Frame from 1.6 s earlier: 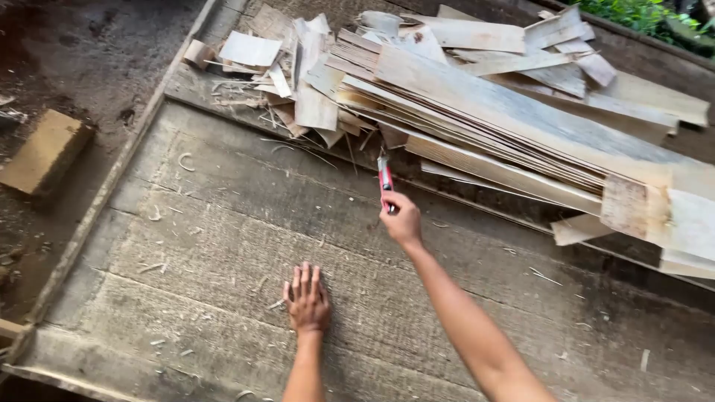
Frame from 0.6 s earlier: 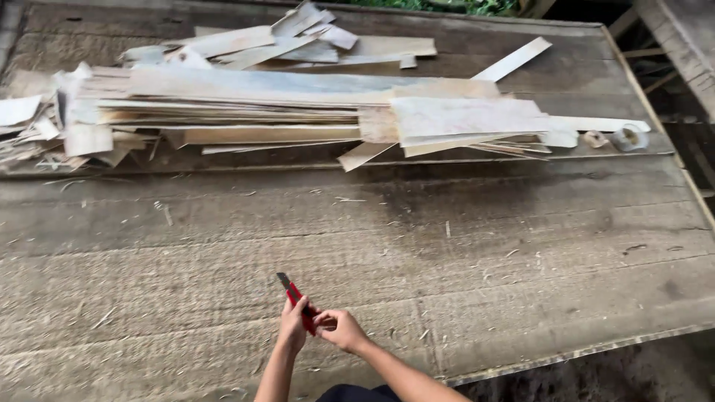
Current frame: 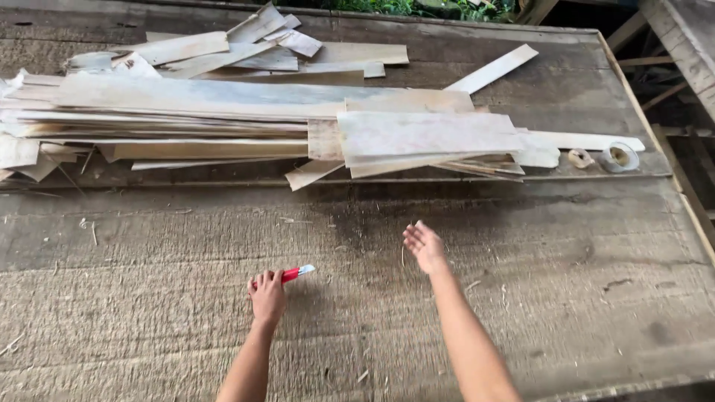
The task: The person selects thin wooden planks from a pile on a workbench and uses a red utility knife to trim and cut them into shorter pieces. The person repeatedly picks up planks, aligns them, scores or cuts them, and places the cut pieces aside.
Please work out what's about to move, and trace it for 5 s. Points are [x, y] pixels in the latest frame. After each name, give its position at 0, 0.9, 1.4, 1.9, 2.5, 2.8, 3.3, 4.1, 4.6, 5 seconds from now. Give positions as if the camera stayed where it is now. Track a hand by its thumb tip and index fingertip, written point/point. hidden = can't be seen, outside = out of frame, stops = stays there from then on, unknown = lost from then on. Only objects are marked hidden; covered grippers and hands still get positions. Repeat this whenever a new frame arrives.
stack of short wide veneer sheets: [422, 136] [427, 140] [429, 118] [357, 92] [342, 104] stops
bundle of long veneer strips: [302, 152] [302, 152] [302, 152] [302, 152] [302, 152] [330, 160] [333, 161] [363, 181] [361, 212] [362, 241]
cream veneer strip: hidden hidden hidden hidden hidden hidden hidden [351, 163] [351, 198] [357, 238]
tan veneer strip with dark knots: hidden hidden hidden hidden hidden hidden hidden hidden [312, 175] [335, 214]
pinkish-white veneer strip: hidden hidden hidden hidden hidden hidden hidden [483, 201] [478, 261] [481, 321]
left hand: [279, 285]/[283, 273] [284, 273]/[282, 253] [284, 272]/[283, 252] [285, 273]/[284, 252] [285, 273]/[284, 253] [284, 274]/[283, 253] [284, 273]/[284, 252] [285, 271]/[283, 251] [284, 271]/[285, 257] [291, 275]/[289, 268]
right hand: [416, 221]/[414, 223] [415, 138]/[413, 144] [418, 119]/[418, 123] [337, 95]/[346, 114] [366, 163]/[363, 162] [385, 163]/[383, 161] [376, 146]/[382, 155] [372, 173]/[375, 178] [373, 201]/[378, 215] [371, 242]/[376, 254]

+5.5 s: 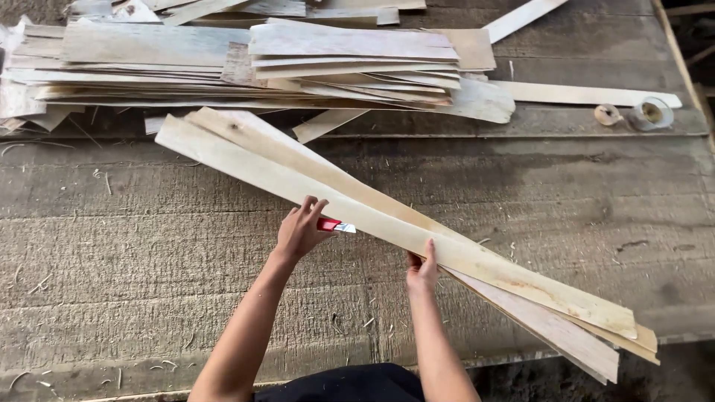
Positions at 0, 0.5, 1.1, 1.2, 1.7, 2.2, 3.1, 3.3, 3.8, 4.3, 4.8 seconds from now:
red utility knife: [322, 224] [355, 263] [321, 263] [311, 260] [288, 228] [294, 167] [297, 172] [273, 206] [191, 334] [117, 396] outside
bundle of long veneer strips: [402, 229] [426, 273] [380, 257] [368, 249] [338, 213] [328, 216] stops
pale veneer strip with dark stain: [330, 123] [330, 123] [330, 123] [330, 123] [330, 123] [330, 123] [376, 106] [382, 104] [314, 187] [251, 228] [200, 252]
cream veneer strip: [397, 233] [426, 284] [377, 265] [366, 260] [332, 217] [318, 216] stops
tan veneer strip with dark knots: [397, 211] [433, 263] [388, 244] [373, 236] [331, 200] stops
pinkish-white veneer strip: [536, 318] [586, 352] [543, 281] [534, 260] [489, 195] [460, 200] stops
left hand: [333, 236]/[326, 204] [356, 297]/[374, 238] [320, 296]/[341, 238] [312, 291]/[328, 235] [293, 245]/[302, 207] [298, 173]/[297, 172] [307, 161]/[306, 165] [289, 195]/[292, 202] [211, 313]/[200, 325] [147, 373]/[146, 385] outside
right hand: [430, 238]/[432, 248] [468, 286]/[469, 291] [433, 254]/[430, 258] [421, 243]/[418, 246] [390, 211]/[391, 215] [393, 210]/[400, 206] [386, 236]/[384, 234] [377, 247]/[375, 245] [332, 244]/[330, 247] [277, 232]/[283, 230] [235, 264]/[232, 268]

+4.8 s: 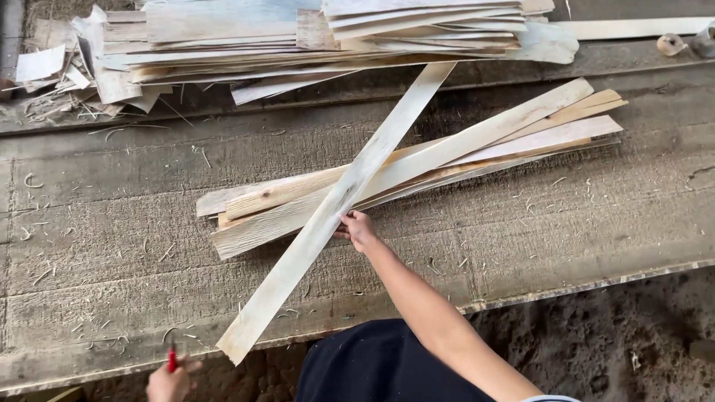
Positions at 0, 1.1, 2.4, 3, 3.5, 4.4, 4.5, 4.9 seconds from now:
red utility knife: [172, 362] [249, 276] [283, 231] [289, 228] [256, 190] [284, 179] [270, 164] [285, 185]
pale veneer strip with dark stain: [350, 192] [296, 256] [163, 173] stops
cream veneer strip: [411, 165] [411, 165] [406, 170] [401, 176] [367, 137] [380, 125] stops
tan veneer strip with dark knots: [413, 151] [413, 151] [413, 151] [413, 151] [413, 151] [412, 148] [397, 134] [406, 126]
left hand: [186, 368]/[190, 358] [250, 282]/[249, 273] [301, 239]/[287, 208] [289, 234]/[285, 205] [265, 195]/[252, 163] [291, 193]/[290, 169] [281, 172]/[275, 144] [291, 185]/[296, 177]
right hand: [340, 217]/[339, 221] [359, 221]/[356, 223] [397, 187]/[388, 187] [395, 223]/[393, 219] [383, 203]/[383, 191] [389, 230]/[385, 229] [388, 229]/[383, 228] [396, 220]/[391, 220]

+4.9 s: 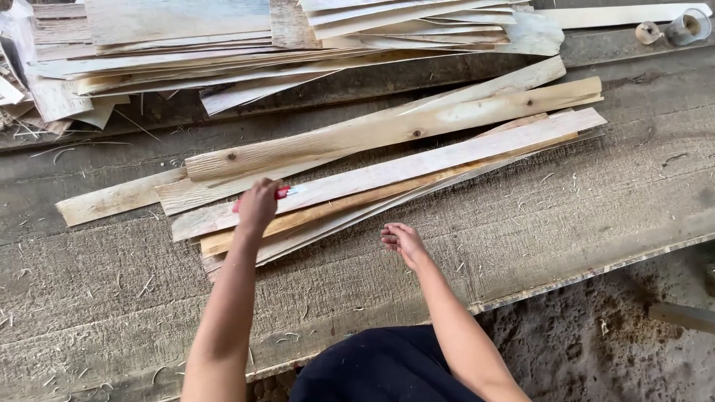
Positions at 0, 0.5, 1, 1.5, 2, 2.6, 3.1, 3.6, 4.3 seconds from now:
red utility knife: [268, 198] [273, 202] [288, 245] [299, 279] [245, 297] [321, 276] [300, 267] [309, 299] [399, 281]
pinkish-white veneer strip: [391, 171] [384, 170] [400, 204] [439, 231] [427, 247] [443, 235] [420, 244] [442, 270] [515, 271]
left hand: [275, 197]/[280, 188] [289, 217]/[285, 189] [295, 241]/[295, 220] [301, 275]/[312, 258] [240, 297]/[244, 282] [340, 281]/[338, 271] [312, 272]/[309, 268] [310, 313]/[315, 302] [398, 283]/[413, 275]
right hand: [389, 227]/[384, 226] [391, 232]/[385, 231] [398, 212]/[396, 210] [412, 231]/[412, 220] [413, 248]/[417, 239] [389, 265]/[393, 253] [389, 266]/[393, 254] [437, 278]/[430, 275] [517, 287]/[508, 285]

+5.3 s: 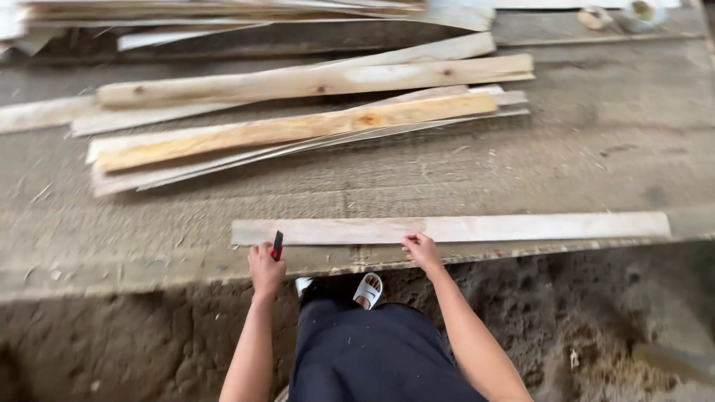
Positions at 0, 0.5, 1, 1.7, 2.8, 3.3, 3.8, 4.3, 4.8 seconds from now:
red utility knife: [276, 248] [246, 240] [241, 244] [309, 253] [348, 257] [336, 266] [356, 264] [339, 223] [338, 218]
pinkish-white veneer strip: [449, 229] [449, 231] [446, 236] [518, 237] [560, 236] [556, 236] [540, 239] stops
left hand: [277, 262]/[270, 246] [250, 254]/[237, 238] [250, 255]/[245, 253] [319, 264]/[315, 267] [357, 269]/[356, 270] [348, 270]/[348, 259] [366, 260]/[360, 244] [311, 224]/[308, 212] [261, 150]/[252, 130]
right hand: [401, 239]/[403, 238] [382, 247]/[386, 218] [396, 254]/[397, 227] [458, 248]/[460, 230] [482, 244]/[486, 231] [469, 240]/[475, 227] [366, 286]/[363, 274] [338, 237]/[337, 236] [332, 221]/[332, 222]

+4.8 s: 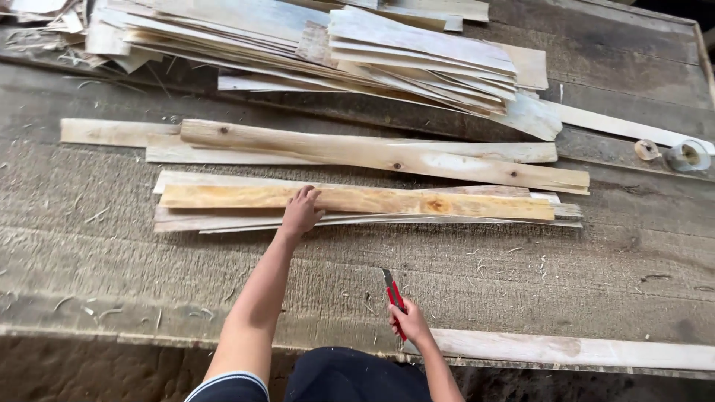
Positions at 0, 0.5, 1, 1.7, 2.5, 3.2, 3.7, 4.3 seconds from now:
red utility knife: [395, 303] [387, 292] [387, 288] [387, 288] [387, 294] [390, 311] stops
orange-brown veneer strip: [357, 201] [351, 187] [353, 139] [346, 136] stops
grayish-beige veneer strip: [218, 180] [218, 180] [218, 180] [375, 149] [365, 155] stops
pale veneer strip with reddish-brown end: [246, 221] [246, 221] [246, 221] [246, 221] [333, 216] [353, 237] [318, 271] [303, 165]
left hand: [325, 213]/[320, 191] [329, 198]/[333, 173] [342, 191]/[343, 178] [342, 174]/[337, 150] [342, 228]/[343, 203] [331, 256]/[345, 225] [313, 288]/[330, 258] [319, 192]/[317, 169]
right hand: [390, 306]/[388, 305] [381, 294]/[380, 292] [382, 290]/[384, 284] [378, 291]/[381, 285] [378, 298]/[380, 296] [374, 309]/[375, 309] [377, 309]/[375, 306] [378, 305]/[376, 303]

